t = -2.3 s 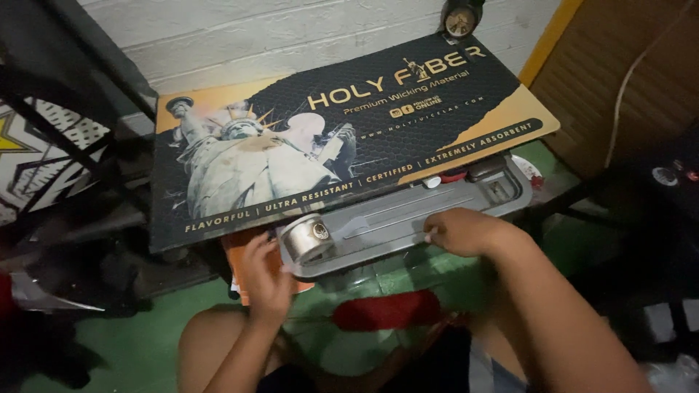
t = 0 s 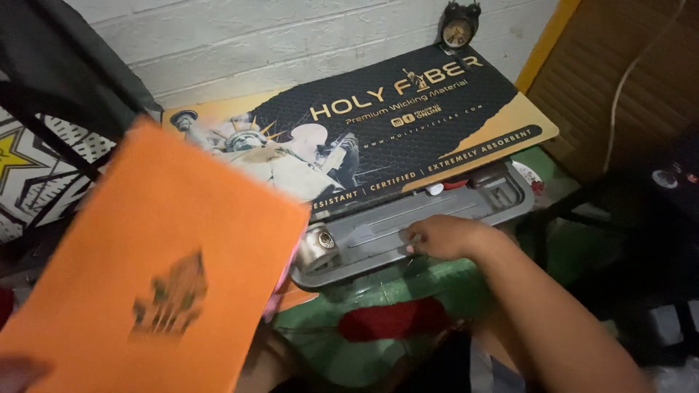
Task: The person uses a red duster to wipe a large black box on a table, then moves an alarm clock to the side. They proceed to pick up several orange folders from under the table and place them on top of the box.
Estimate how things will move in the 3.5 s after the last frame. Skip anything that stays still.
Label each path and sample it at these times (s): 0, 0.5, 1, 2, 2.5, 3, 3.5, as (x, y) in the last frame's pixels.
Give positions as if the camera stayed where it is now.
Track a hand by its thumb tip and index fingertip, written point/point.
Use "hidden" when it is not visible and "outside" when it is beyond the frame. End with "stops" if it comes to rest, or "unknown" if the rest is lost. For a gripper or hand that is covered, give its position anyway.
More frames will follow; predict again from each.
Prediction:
orange folder with black logo: (166, 286) (247, 177) (241, 179) (207, 149) stops
orange folder with black logo: (293, 295) (293, 295) (293, 295) (293, 295) (293, 295) (293, 295) (266, 254)
left hand: (47, 331)/(51, 317) (196, 209)/(198, 197) (289, 248)/(289, 213) (259, 181)/(251, 158) (248, 184)/(245, 159) (264, 291)/(268, 281) (255, 277)/(244, 283)

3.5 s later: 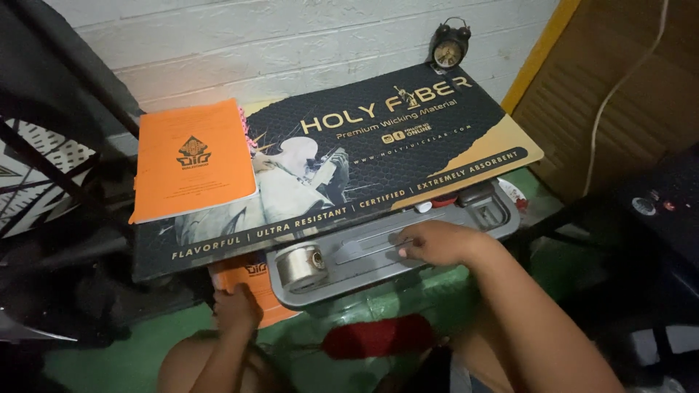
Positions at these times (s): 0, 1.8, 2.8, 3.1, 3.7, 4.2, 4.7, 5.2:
orange folder with black logo: (253, 279) (186, 171) (193, 161) (188, 149) stops
left hand: (239, 291)/(227, 296) (78, 251)/(70, 245) (226, 211)/(215, 185) (219, 199)/(199, 170) (217, 198)/(188, 171) (213, 199)/(185, 173) (210, 201)/(186, 177) (202, 273)/(206, 260)

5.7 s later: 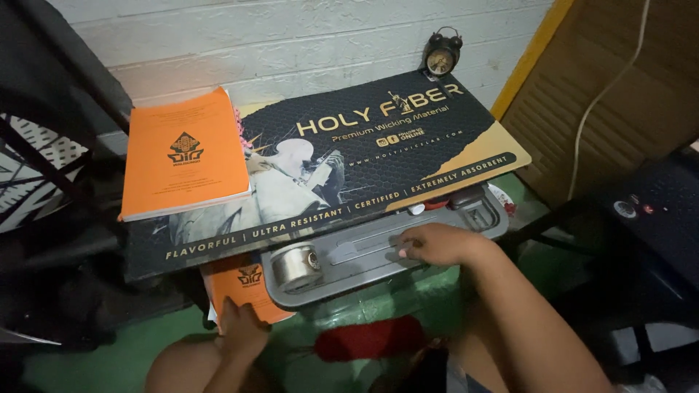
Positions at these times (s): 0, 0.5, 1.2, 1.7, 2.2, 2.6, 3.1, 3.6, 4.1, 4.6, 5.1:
orange folder with black logo: (244, 285) (243, 285) (220, 320) (196, 282) (162, 226) (198, 166) (192, 157) (196, 153) (185, 150) stops
left hand: (264, 325)/(252, 317) (258, 310)/(246, 299) (177, 313)/(193, 315) unknown
right hand: (401, 253)/(397, 245) (406, 254)/(401, 246) (404, 255)/(400, 243) (404, 256)/(401, 248) (403, 257)/(403, 249) (407, 254)/(398, 243) (404, 254)/(398, 241) (406, 254)/(398, 245) (409, 256)/(401, 246) stops

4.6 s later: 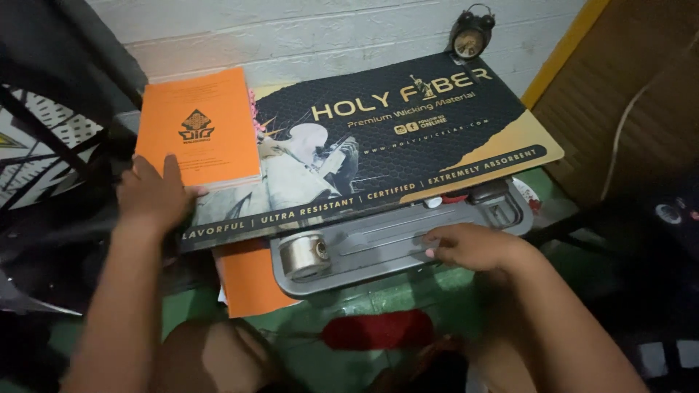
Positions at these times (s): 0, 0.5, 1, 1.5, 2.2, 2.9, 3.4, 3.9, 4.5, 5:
plain orange folder: (251, 278) (251, 278) (251, 278) (251, 278) (251, 278) (250, 273) (254, 271) (253, 272) (180, 325) hidden
left hand: (203, 183)/(168, 157) (169, 165)/(156, 178) (170, 181)/(168, 171) (170, 178)/(166, 172) (215, 289)/(215, 294) (257, 310)/(246, 297) (251, 296)/(250, 282) (239, 289)/(245, 281) (138, 323)/(136, 320) unknown
right hand: (430, 252)/(424, 243) (428, 253)/(422, 244) (428, 252)/(423, 245) (431, 253)/(425, 244) (432, 252)/(426, 248) (433, 254)/(426, 246) (434, 254)/(430, 245) (433, 256)/(429, 245) (434, 256)/(428, 243) (443, 256)/(437, 252)

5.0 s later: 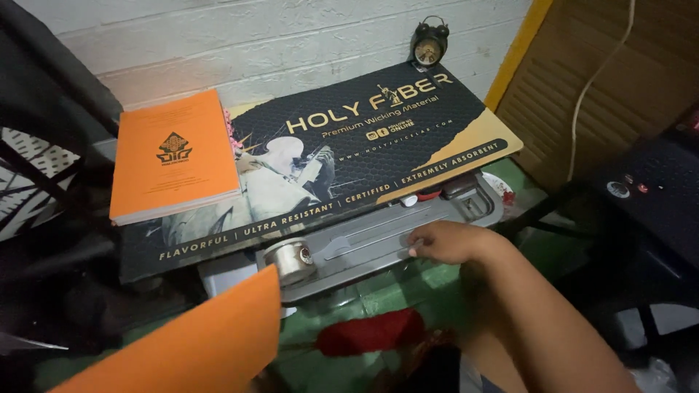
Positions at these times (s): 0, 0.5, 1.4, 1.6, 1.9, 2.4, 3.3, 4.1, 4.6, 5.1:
plain orange folder: hidden hidden (167, 167) (167, 165) (167, 164) (180, 156) (174, 145) stops
right hand: (416, 249)/(412, 247) (413, 251)/(408, 247) (408, 249)/(403, 241) (408, 249)/(404, 243) (407, 249)/(403, 240) (407, 250)/(403, 242) (411, 248)/(407, 242) (407, 247)/(402, 240) (390, 262)/(385, 250) (343, 274)/(337, 265)

